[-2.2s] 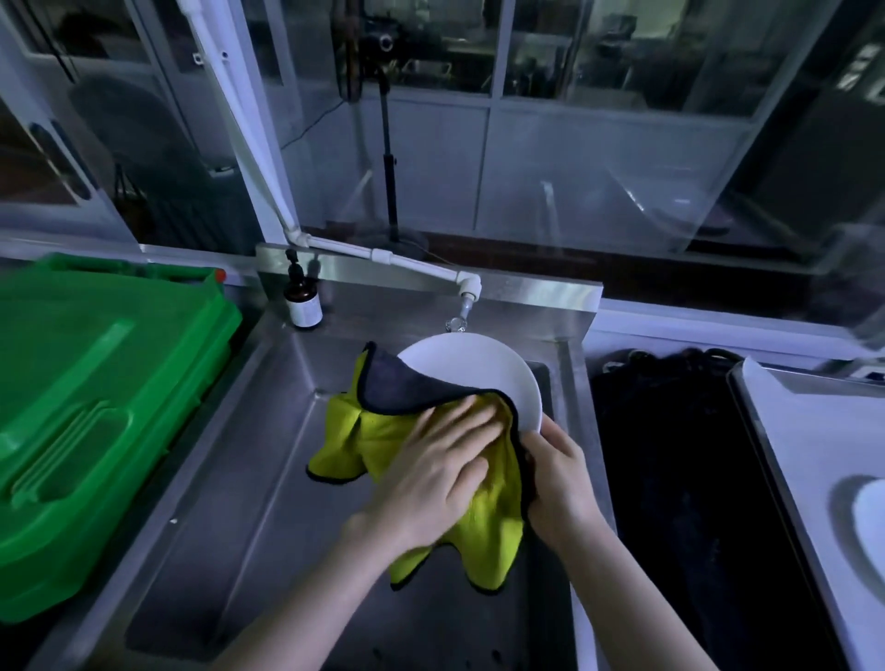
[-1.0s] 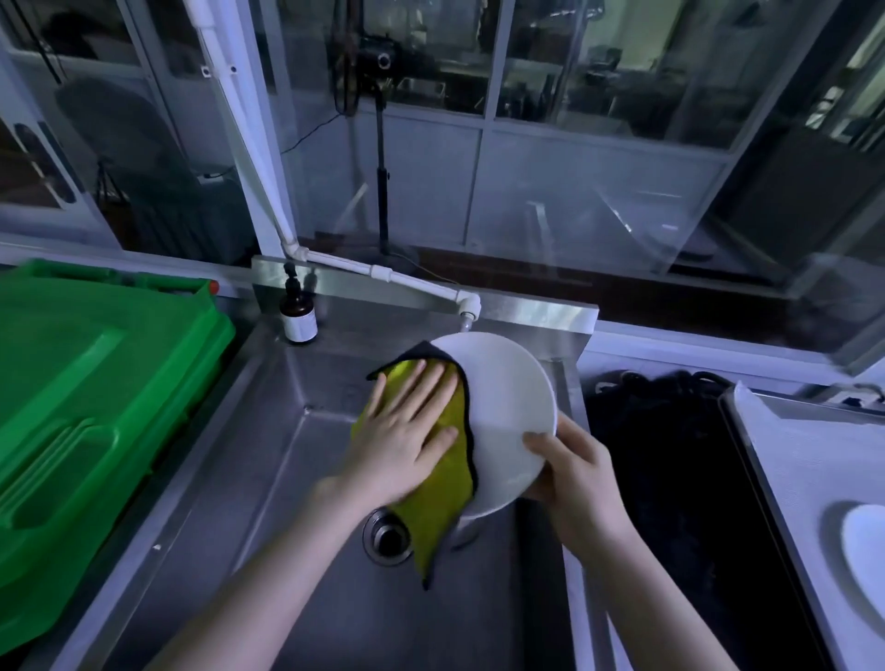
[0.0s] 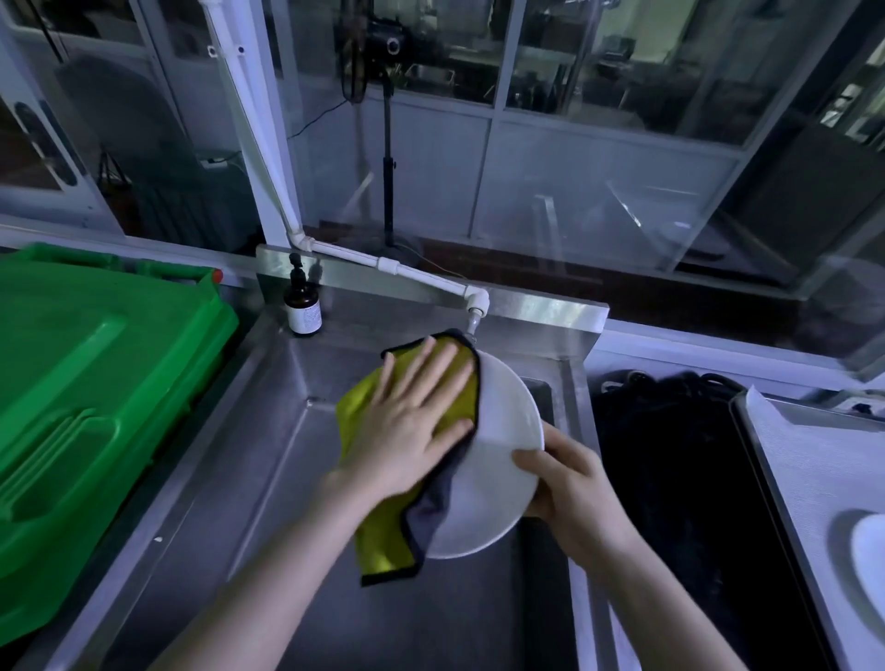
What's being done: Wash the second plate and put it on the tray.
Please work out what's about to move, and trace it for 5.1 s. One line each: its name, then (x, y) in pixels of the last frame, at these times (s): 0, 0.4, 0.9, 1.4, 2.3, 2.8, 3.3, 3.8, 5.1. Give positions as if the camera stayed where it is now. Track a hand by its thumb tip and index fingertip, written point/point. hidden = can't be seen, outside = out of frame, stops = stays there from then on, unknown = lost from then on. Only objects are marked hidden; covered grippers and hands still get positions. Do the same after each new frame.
yellow and gray cloth: (408, 463) (401, 476) (402, 487) (411, 496) (402, 493) (388, 474) (400, 511) (408, 485) (410, 515)
white plate: (470, 454) (482, 463) (477, 442) (466, 422) (493, 487) (476, 464) (486, 497) (456, 416) (460, 419)
left hand: (470, 420)/(468, 362) (459, 395)/(420, 388) (420, 386)/(408, 398) (390, 386)/(395, 412) (451, 407)/(418, 424) (432, 394)/(411, 401) (447, 421)/(423, 426) (383, 381)/(388, 401) (387, 390)/(390, 411)
right hand: (513, 461)/(493, 433) (517, 396)/(510, 409) (528, 377)/(533, 402) (529, 400)/(522, 418) (490, 387)/(524, 414) (490, 386)/(498, 395) (489, 400)/(538, 434) (533, 378)/(531, 398) (530, 385)/(523, 423)

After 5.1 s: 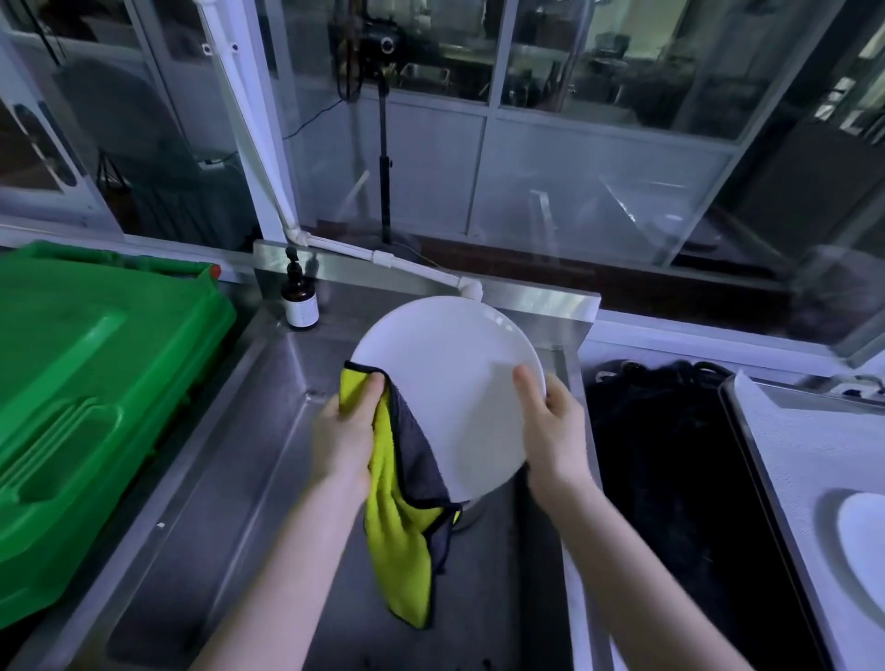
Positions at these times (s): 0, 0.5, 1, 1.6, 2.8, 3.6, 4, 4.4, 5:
yellow and gray cloth: (404, 491) (367, 456) (392, 449) (384, 465) (410, 506) (390, 457) (387, 381) (429, 399) (406, 446)
white plate: (451, 398) (464, 419) (476, 460) (472, 454) (446, 409) (434, 400) (468, 386) (473, 411) (483, 396)
left hand: (380, 371)/(384, 392) (401, 359)/(391, 387) (444, 387)/(400, 405) (419, 382)/(394, 409) (385, 395)/(387, 409) (372, 332)/(392, 360) (479, 402)/(488, 345) (476, 409)/(497, 360) (441, 421)/(442, 370)
right hand: (518, 363)/(512, 401) (501, 342)/(504, 376) (458, 377)/(504, 392) (467, 369)/(491, 388) (510, 386)/(494, 400) (457, 453)/(429, 421) (486, 398)/(465, 397) (492, 404)/(473, 402) (535, 394)/(510, 381)

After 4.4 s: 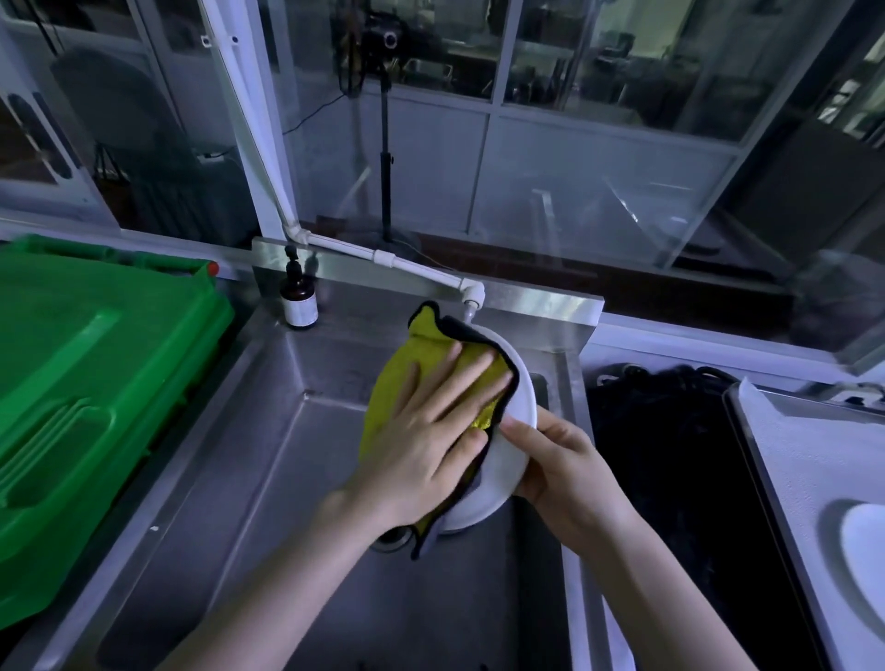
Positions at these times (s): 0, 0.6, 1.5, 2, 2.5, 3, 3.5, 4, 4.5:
yellow and gray cloth: (431, 408) (407, 456) (436, 467) (423, 427) (434, 450) (433, 425) (414, 511) (419, 487) (433, 437)
white plate: (477, 422) (486, 405) (502, 383) (509, 386) (493, 405) (496, 413) (499, 407) (498, 426) (505, 420)
left hand: (480, 420)/(502, 369) (443, 431)/(445, 378) (458, 459)/(465, 405) (507, 440)/(530, 383) (482, 403)/(497, 350) (497, 424)/(511, 364) (443, 406)/(438, 352) (470, 370)/(470, 321) (505, 427)/(505, 366)
right hand: (496, 415)/(476, 412) (541, 405)/(514, 390) (557, 386)/(532, 375) (546, 394)/(515, 386) (516, 410)/(489, 406) (515, 423)/(487, 418) (546, 405)/(518, 400) (519, 436)/(494, 436) (518, 436)/(492, 433)

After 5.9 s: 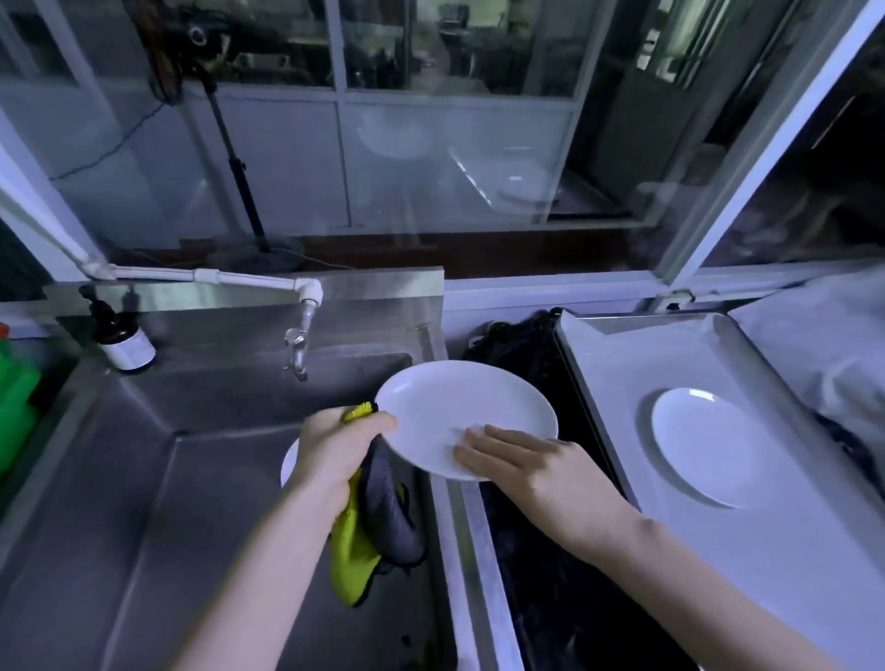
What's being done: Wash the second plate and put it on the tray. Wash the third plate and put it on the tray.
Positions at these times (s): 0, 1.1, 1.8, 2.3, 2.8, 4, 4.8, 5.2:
yellow and gray cloth: (371, 512) (620, 488) (607, 491) (567, 442) (336, 449) (299, 487) (245, 496) (209, 483)
white plate: (466, 418) (692, 444) (689, 454) (685, 437) stops
white plate: (293, 463) (293, 463) (293, 463) (293, 463) (293, 463) (341, 475) (320, 460) (310, 467)
left hand: (393, 424)/(382, 435) (664, 443)/(663, 432) (664, 444)/(646, 413) (561, 369)/(570, 353) (337, 443)/(325, 424) (291, 468)/(275, 471) (242, 489)/(220, 484) (216, 466)/(217, 447)
right hand: (503, 481)/(461, 452) (789, 473)/(799, 480) (772, 472)/(775, 462) (571, 480)/(565, 437) (344, 388)/(335, 387) (363, 465)/(377, 459) (344, 451)/(341, 428) (342, 460)/(331, 429)

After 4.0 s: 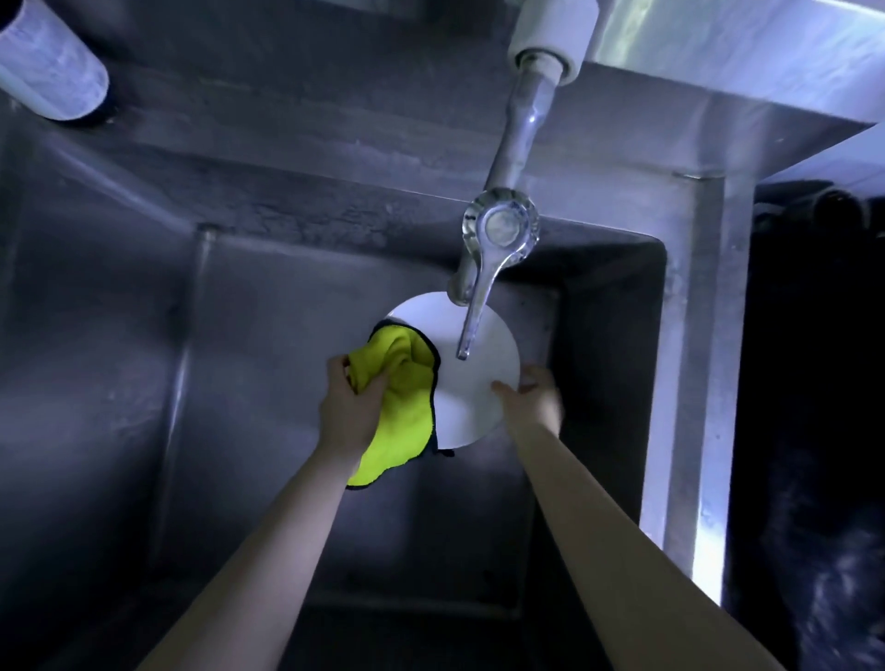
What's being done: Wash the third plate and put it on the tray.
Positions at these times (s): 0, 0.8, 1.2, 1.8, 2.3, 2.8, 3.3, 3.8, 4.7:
yellow and gray cloth: (397, 401) (320, 433) (258, 572) outside hidden outside outside outside outside
white plate: (451, 369) (437, 378) (442, 457) (508, 534) (573, 542) (602, 599) outside outside outside
left hand: (388, 369)/(361, 362) (317, 428)/(280, 395) (272, 527)/(273, 502) outside/(455, 606) unknown
right hand: (493, 383)/(511, 373) (489, 401)/(491, 359) (522, 517)/(521, 466) outside/(656, 646) outside outside unknown

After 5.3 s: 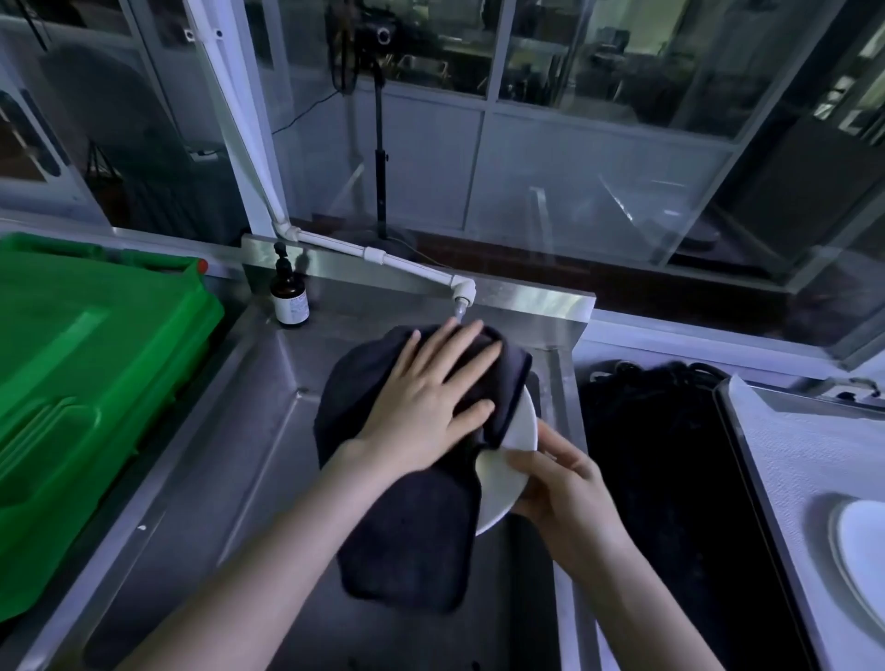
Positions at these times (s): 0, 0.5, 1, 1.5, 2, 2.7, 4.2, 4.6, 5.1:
yellow and gray cloth: (415, 463) (412, 471) (400, 477) (394, 488) (372, 483) (396, 503) (388, 500) (366, 477) (361, 492)
white plate: (484, 445) (486, 483) (489, 484) (470, 440) (471, 475) (468, 432) (446, 415) (466, 464) (466, 475)
left hand: (487, 403)/(494, 348) (473, 405)/(428, 405) (456, 405)/(429, 402) (394, 381)/(378, 409) (435, 402)/(407, 408) (394, 407)/(400, 414) (371, 377)/(370, 409) (419, 392)/(409, 407) (430, 399)/(392, 420)
right hand: (501, 459)/(492, 413) (495, 401)/(482, 391) (493, 392)/(491, 399) (519, 408)/(519, 416) (499, 389)/(533, 426) (549, 404)/(544, 452) (495, 397)/(509, 403) (479, 381)/(497, 405) (468, 386)/(496, 407)

